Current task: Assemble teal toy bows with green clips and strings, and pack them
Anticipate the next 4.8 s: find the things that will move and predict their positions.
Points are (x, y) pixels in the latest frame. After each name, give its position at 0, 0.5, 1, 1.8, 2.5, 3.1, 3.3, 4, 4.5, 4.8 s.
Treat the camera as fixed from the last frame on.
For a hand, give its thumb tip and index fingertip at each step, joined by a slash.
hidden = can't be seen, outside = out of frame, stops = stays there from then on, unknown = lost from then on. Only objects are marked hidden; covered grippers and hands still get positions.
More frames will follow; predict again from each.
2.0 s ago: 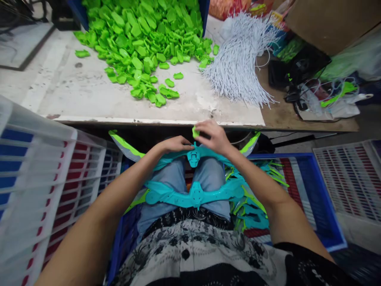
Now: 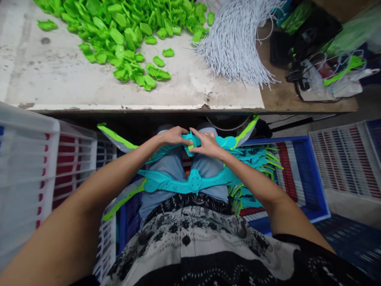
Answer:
green plastic clip: hidden hidden (163, 73) (200, 99) (199, 186) (198, 186) (198, 185) (198, 183) hidden hidden
left hand: (192, 144)/(186, 142) (192, 146)/(185, 142) (196, 171)/(194, 162) (197, 184)/(193, 181) (199, 182)/(197, 178) (201, 184)/(196, 178) (201, 184)/(198, 178) (200, 187)/(194, 182) (194, 197)/(198, 184) (191, 197)/(199, 177)
right hand: (189, 151)/(189, 129) (188, 152)/(189, 128) (167, 74)/(164, 73) (196, 103)/(197, 102) (200, 189)/(196, 182) (197, 190)/(195, 171) (197, 192)/(195, 171) (195, 192)/(196, 173) (202, 199)/(201, 188) (176, 97)/(171, 94)

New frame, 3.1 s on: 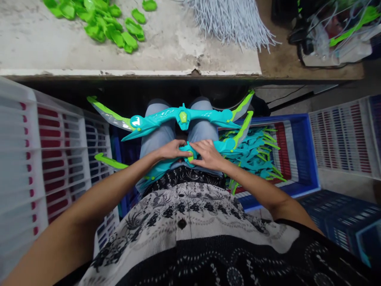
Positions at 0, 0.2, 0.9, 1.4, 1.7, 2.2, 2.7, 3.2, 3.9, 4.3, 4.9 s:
green plastic clip: hidden hidden hidden hidden hidden (140, 8) (177, 55) (186, 148) (184, 154) (185, 155) (186, 149)
left hand: (193, 155)/(189, 151) (193, 155)/(191, 152) (192, 158)/(187, 155) (185, 167)/(190, 155) (184, 170)/(191, 150) (184, 159)/(181, 138) (185, 146)/(187, 138) (186, 145)/(189, 146) (184, 147)/(187, 147) (188, 150)/(189, 147) (186, 136)/(182, 131)
right hand: (190, 162)/(188, 145) (189, 164)/(188, 145) (188, 165)/(189, 147) (193, 166)/(191, 157) (158, 53)/(153, 52) (145, 21)/(137, 8) (178, 62)/(177, 61) (189, 154)/(185, 149) (187, 160)/(181, 157) (183, 158)/(185, 140) (185, 152)/(186, 134)

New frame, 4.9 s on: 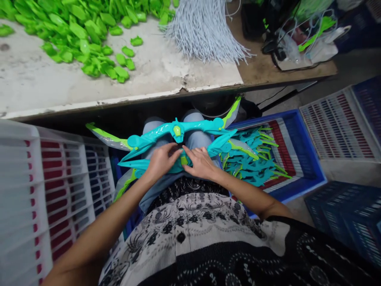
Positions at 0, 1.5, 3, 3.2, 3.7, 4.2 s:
teal toy bow with green tips: (177, 130) (170, 132) (164, 132) stops
teal toy bow with green tips: (184, 161) (177, 162) (176, 156) (178, 160) (178, 160) (182, 161)
white elastic string: hidden hidden (257, 104) (255, 103) (259, 111) (249, 109)
left hand: (182, 149)/(179, 144) (172, 136)/(170, 125) (215, 146)/(212, 140) (254, 149)/(248, 151) (242, 164)/(240, 163) (244, 162)/(246, 161)
right hand: (184, 164)/(183, 146) (178, 165)/(177, 145) (259, 143)/(257, 144) (252, 145)/(250, 146) (260, 159)/(258, 160) (257, 162)/(252, 161)

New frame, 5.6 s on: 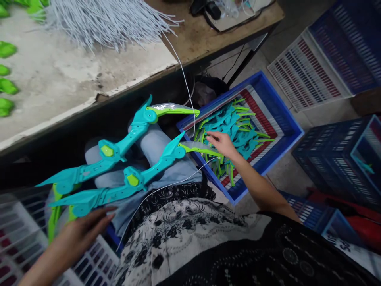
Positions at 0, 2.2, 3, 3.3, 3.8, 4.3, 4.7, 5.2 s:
teal toy bow with green tips: (110, 153) (109, 152) (104, 152) (108, 145) (105, 146) (108, 145) (78, 163) (34, 188)
white elastic string: (186, 82) (99, 157) (79, 188) (3, 216) (20, 195) (31, 191) (19, 203) (10, 217)
right hand: (206, 139)/(204, 135) (196, 117)/(198, 99) (93, 166)/(77, 158) (90, 156)/(83, 154) (89, 155)/(85, 152) (91, 155)/(86, 152) (88, 162)/(81, 158) outside

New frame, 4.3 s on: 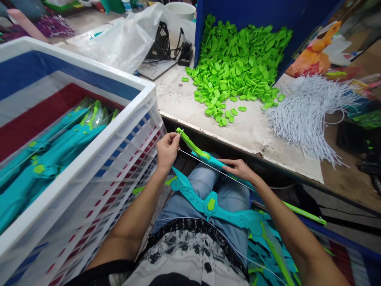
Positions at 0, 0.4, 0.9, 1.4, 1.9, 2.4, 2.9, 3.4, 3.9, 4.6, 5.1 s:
teal toy bow with green tips: (233, 172) (233, 174) (232, 176) (238, 178) (239, 176) (239, 177) (240, 177) (240, 180) (237, 183) stops
teal toy bow with green tips: (211, 206) (211, 206) (211, 206) (211, 206) (211, 206) (211, 206) (211, 206) (211, 206) (211, 206) (223, 224) (225, 225)
white elastic string: (229, 242) (229, 242) (229, 242) hidden hidden hidden hidden hidden hidden (226, 255) (213, 228)
white elastic string: (235, 180) (234, 182) (215, 177) (188, 130) (229, 169) (177, 137) (253, 181) (185, 145) (185, 179) stops
left hand: (180, 135)/(180, 137) (181, 138)/(179, 136) (178, 144)/(177, 141) (184, 142)/(188, 144) (177, 130)/(176, 130) (180, 133)/(177, 135) (182, 138)/(182, 135) (184, 143)/(186, 142) (165, 221)/(166, 212) (183, 220)/(188, 207) (170, 173)/(170, 174)
right hand: (223, 167)/(218, 160) (222, 170)/(217, 162) (179, 140)/(180, 143) (214, 95)/(210, 101) (182, 136)/(180, 138) (180, 135)/(174, 127) (181, 136)/(178, 134) (188, 139)/(186, 142) (158, 187)/(157, 180) (172, 195)/(167, 180) (181, 192)/(178, 180)

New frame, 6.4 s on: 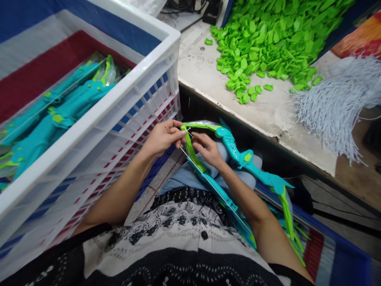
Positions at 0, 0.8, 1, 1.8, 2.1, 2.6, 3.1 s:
teal toy bow with green tips: (225, 200) (225, 197) (229, 198) (229, 199) (230, 199) (227, 201) (231, 206)
white elastic string: (214, 191) (213, 177) (191, 120) (223, 194) (223, 199) (219, 199) (212, 199)
left hand: (189, 133)/(185, 128) (196, 133)/(200, 134) (196, 116)/(194, 118) (188, 119)/(184, 121) (186, 122)/(186, 123) (190, 128)/(189, 129) (172, 137)/(173, 128)
right hand: (193, 146)/(190, 134) (240, 93)/(237, 97) (185, 140)/(183, 143) (190, 122)/(180, 109) (189, 123)/(183, 121) (193, 128)/(190, 131) (211, 137)/(207, 138)

